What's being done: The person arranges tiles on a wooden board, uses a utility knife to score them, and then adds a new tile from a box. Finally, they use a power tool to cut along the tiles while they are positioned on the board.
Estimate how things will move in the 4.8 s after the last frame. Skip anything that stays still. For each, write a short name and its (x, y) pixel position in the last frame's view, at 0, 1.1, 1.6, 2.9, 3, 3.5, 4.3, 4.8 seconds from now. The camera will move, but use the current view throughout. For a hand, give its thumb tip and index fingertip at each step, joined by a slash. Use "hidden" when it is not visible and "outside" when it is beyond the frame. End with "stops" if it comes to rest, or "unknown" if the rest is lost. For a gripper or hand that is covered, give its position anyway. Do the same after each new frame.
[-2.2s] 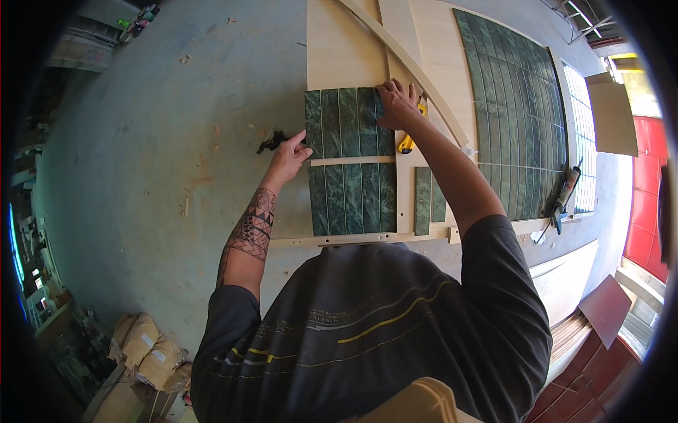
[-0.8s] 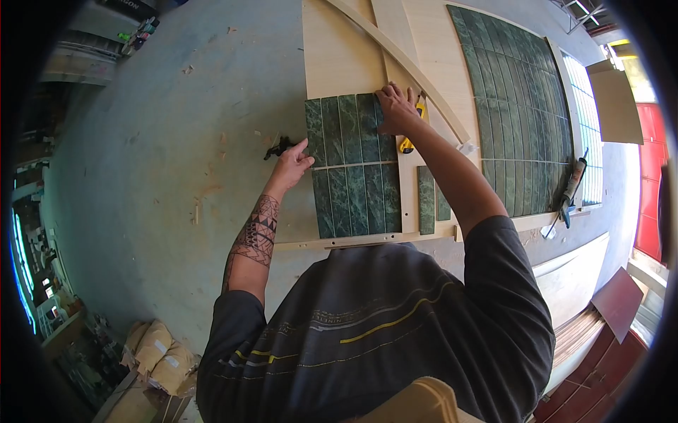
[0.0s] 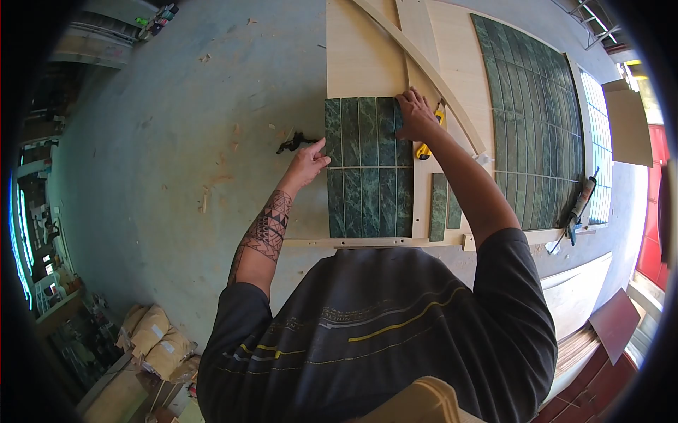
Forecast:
narrow green tile strip: (438, 207) (438, 207) (438, 207) (438, 207) (438, 207) (438, 207) (438, 207) (451, 221)
left hand: (329, 160)/(323, 139) (329, 160)/(324, 139) (328, 159)/(323, 139) (474, 270)/(488, 250) (477, 245)/(484, 225) (465, 265)/(471, 255) (332, 332)/(328, 320) (366, 310)/(365, 295)
right hand: (399, 134)/(397, 97) (399, 134)/(398, 97) (398, 134)/(397, 97) (383, 100)/(385, 84) (385, 96)/(387, 82) (348, 123)/(350, 112) (450, 216)/(458, 210) (441, 217)/(453, 211)

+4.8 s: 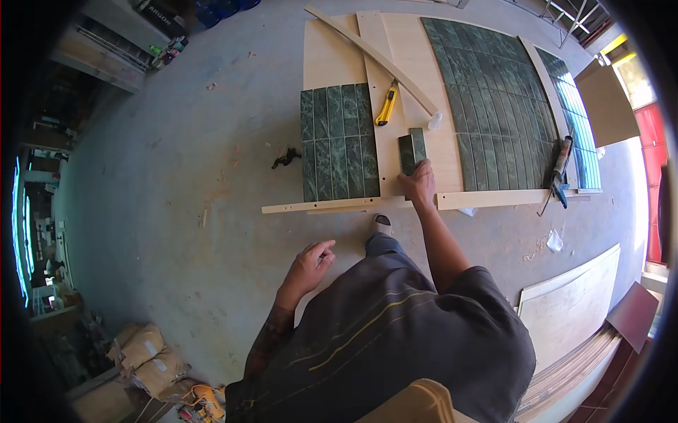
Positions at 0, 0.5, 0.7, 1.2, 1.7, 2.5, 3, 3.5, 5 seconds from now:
narrow green tile strip: (408, 161) (326, 125) (275, 123) (291, 111) (292, 112) (294, 113) (296, 129) (294, 130) (358, 161)
left hand: (332, 257)/(332, 243) (325, 142)/(320, 130) (277, 131)/(276, 122) (298, 115)/(304, 108) (298, 113)/(304, 109) (297, 103)/(305, 101) (298, 117)/(307, 114) (296, 121)/(306, 119) (323, 153)/(328, 140)
right hand: (405, 173)/(417, 167) (329, 137)/(337, 137) (298, 131)/(300, 119) (312, 136)/(309, 112) (310, 136)/(308, 112) (314, 136)/(310, 112) (314, 135)/(310, 111) (312, 132)/(309, 111) (364, 158)/(360, 164)

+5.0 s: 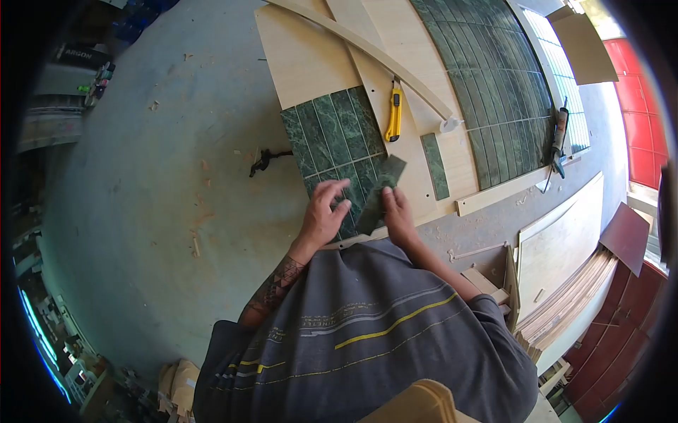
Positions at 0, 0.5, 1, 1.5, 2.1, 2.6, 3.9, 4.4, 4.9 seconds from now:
green marble tile sheet: (334, 130) (334, 130) (332, 130) (316, 123) (256, 122) (323, 113) (322, 125) stops
narrow green tile strip: (380, 195) (415, 175) (417, 176) (420, 168) stops
yellow cordless angle grinder: hidden hidden hidden hidden hidden hidden (368, 422) (368, 399) (353, 415)
left hand: (344, 201)/(343, 183) (292, 154)/(288, 150) (298, 151)/(294, 149) (291, 116)/(287, 112) (208, 146)/(237, 130) (292, 131)/(290, 132) (342, 352)/(338, 349) (371, 388)/(375, 380) (345, 410)/(347, 411)
right hand: (386, 190)/(379, 193) (415, 175)/(427, 170) (415, 172)/(429, 162) (326, 125)/(308, 80) (261, 104)/(271, 89) (351, 98)/(360, 98) (319, 299)/(312, 290) (365, 368)/(359, 364) (362, 327)/(356, 322)

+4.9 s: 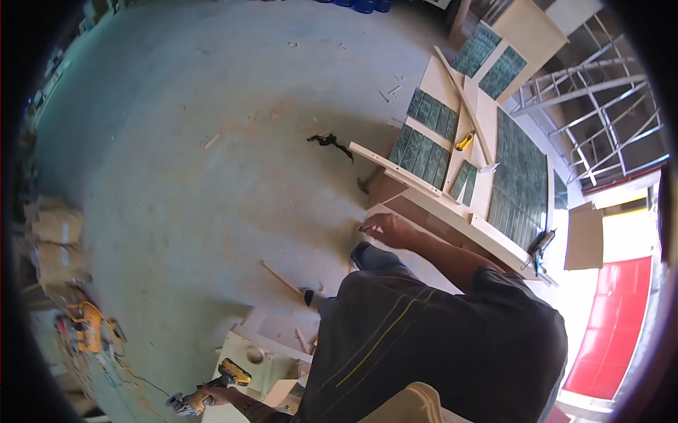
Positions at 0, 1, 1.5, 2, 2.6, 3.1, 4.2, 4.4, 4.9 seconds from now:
yellow cordless angle grinder: (209, 392) (451, 46) (448, 52) (451, 54) (450, 54) (451, 53) (444, 55) stops
left hand: (199, 382)/(198, 387) (397, 90)/(388, 87) (407, 92)/(398, 86) (410, 93)/(401, 87) (410, 94)/(400, 86) (411, 93)/(400, 85) (408, 98)/(394, 89) (406, 101)/(392, 91) (406, 103)/(395, 95)
right hand: (371, 233)/(366, 226) (414, 119)/(420, 101) unknown

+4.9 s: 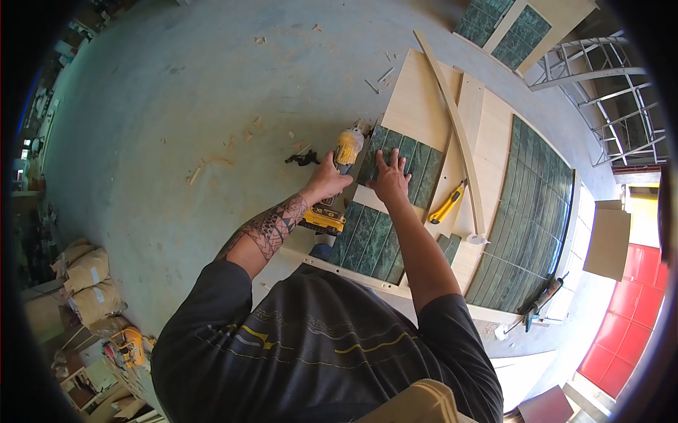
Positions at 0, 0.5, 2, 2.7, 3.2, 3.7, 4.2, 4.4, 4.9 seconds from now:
yellow cordless angle grinder: (338, 178) (345, 155) (337, 183) (331, 200) (327, 210) (326, 214) (333, 190) (340, 171) (346, 151)
left hand: (348, 178)/(337, 159) (356, 157)/(344, 140) (348, 184)/(331, 160) (343, 201)/(327, 178) (338, 212)/(325, 192) (337, 217)/(325, 197) (346, 193)/(335, 174) (352, 176)/(342, 157) (357, 155)/(348, 138)

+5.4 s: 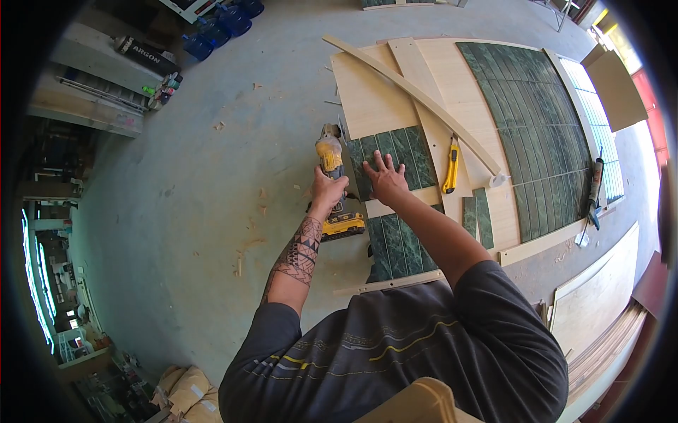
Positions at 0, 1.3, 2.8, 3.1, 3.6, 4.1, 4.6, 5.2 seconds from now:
yellow cordless angle grinder: (334, 182) (342, 214) (341, 210) (344, 223) (349, 241) (316, 297) (316, 406) outside
left hand: (345, 179)/(329, 171) (352, 211)/(330, 201) (351, 205)/(331, 194) (354, 219)/(331, 208) (357, 236)/(335, 224) (327, 291)/(311, 287) (313, 402)/(306, 404) outside

